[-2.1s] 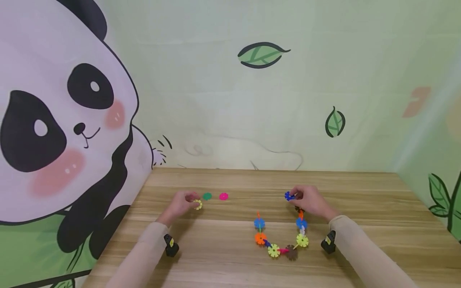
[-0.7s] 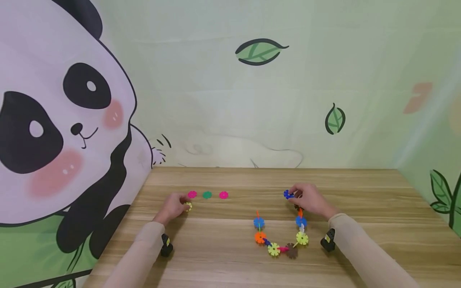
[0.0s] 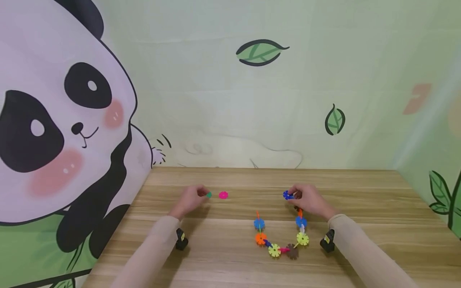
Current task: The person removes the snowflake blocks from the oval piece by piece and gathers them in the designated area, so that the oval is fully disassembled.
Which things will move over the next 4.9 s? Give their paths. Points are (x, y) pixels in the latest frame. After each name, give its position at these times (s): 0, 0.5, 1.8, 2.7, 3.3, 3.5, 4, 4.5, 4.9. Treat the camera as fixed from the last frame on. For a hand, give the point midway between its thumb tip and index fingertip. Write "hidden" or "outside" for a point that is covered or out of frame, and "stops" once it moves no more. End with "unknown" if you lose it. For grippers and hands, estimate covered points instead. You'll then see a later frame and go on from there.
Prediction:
dark blue snowflake block: (287, 194) (287, 195) (282, 195) (278, 194) (275, 193) (274, 193) (273, 193) stops
light blue snowflake block: (292, 196) (291, 196) (286, 198) (282, 197) (280, 197) (279, 197) stops
brown snowflake block: (297, 208) (296, 208) (293, 208) (287, 205) (287, 202) stops
orange snowflake block: (300, 214) (299, 213) (297, 214) (292, 210) (292, 208) (293, 207) stops
multicolored chain of snowflake blocks: (274, 250) (274, 251) (274, 254) (277, 254) (284, 252) (287, 252) stops
left hand: (209, 191) (246, 188) (273, 191) (271, 190) (270, 189) (270, 189) stops

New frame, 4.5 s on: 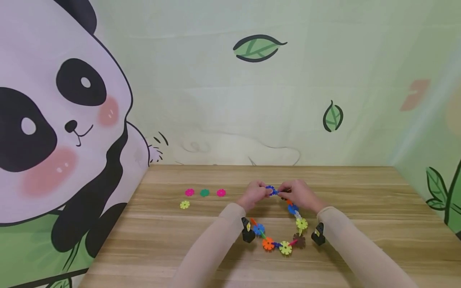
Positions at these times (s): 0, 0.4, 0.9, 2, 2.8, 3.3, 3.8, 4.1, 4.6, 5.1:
dark blue snowflake block: (270, 190) (269, 189) (265, 186) (227, 194) (208, 203) (203, 206) stops
left hand: (265, 187) (265, 186) (260, 183) (225, 190) (208, 197) (203, 201) (202, 201) (202, 200) (203, 198) (220, 192)

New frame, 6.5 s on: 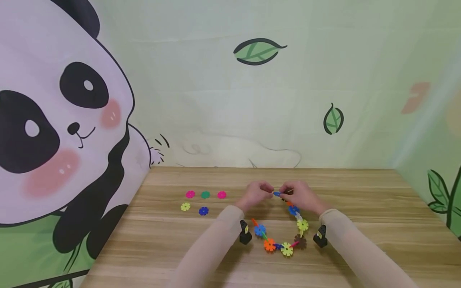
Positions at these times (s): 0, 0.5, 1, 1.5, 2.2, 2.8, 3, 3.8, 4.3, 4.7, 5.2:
light blue snowflake block: (277, 194) (276, 194) (274, 194) (271, 194) (270, 195) (270, 192) (271, 193) (270, 192) (262, 191) (248, 191) (233, 193)
brown snowflake block: (285, 198) (283, 198) (281, 195) (278, 195) (275, 196) (275, 193) stops
orange snowflake block: (290, 203) (289, 203) (286, 197) (284, 196) (281, 197) (281, 195) (282, 194) (281, 194) (282, 193) stops
multicolored chain of snowflake blocks: (287, 250) (287, 250) (287, 248) (296, 245) (301, 245) (303, 241) (304, 241) (303, 241) (305, 239) stops
left hand: (267, 189) (269, 191) (266, 191) (263, 192) (266, 193) (266, 191) (267, 191) (265, 189) (259, 188) (247, 188) (233, 190)

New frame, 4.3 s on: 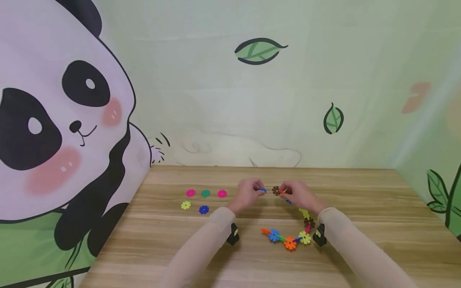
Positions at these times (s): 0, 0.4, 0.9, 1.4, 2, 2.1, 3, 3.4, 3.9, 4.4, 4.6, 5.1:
light blue snowflake block: (262, 190) (249, 190) (233, 192) (224, 202) (223, 204) (222, 205) stops
brown snowflake block: (276, 190) (277, 191) (278, 190) (278, 191) (278, 191) (277, 191) (276, 192) (273, 193) (272, 195) (270, 198) stops
orange snowflake block: (282, 192) (283, 192) (284, 192) (285, 192) (284, 193) (284, 193) (282, 194) (280, 194) (277, 196) (275, 198) stops
left hand: (259, 187) (247, 187) (233, 189) (225, 199) (223, 202) (223, 202) (232, 198) (242, 193) (256, 190) (262, 191) stops

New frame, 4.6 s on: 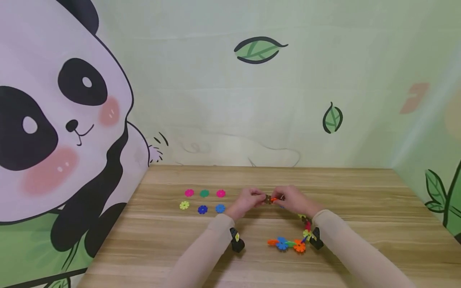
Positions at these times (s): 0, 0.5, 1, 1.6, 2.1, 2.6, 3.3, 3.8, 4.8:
brown snowflake block: (268, 199) (266, 199) (265, 201) (265, 201) (265, 201) (262, 201) (251, 198) (240, 191) (235, 196)
left hand: (261, 192) (260, 193) (262, 196) (261, 196) (261, 196) (259, 196) (248, 192) (237, 186) (232, 191)

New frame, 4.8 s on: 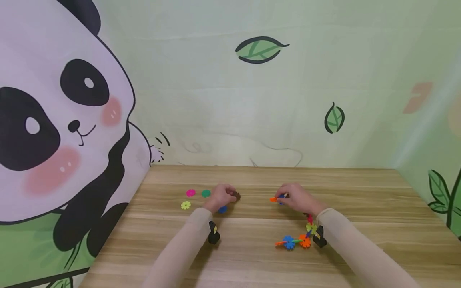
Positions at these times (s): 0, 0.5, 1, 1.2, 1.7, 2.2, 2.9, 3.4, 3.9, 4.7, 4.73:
left hand: (233, 191) (232, 189) (240, 190) (249, 192) (264, 196) (265, 198) (263, 197) stops

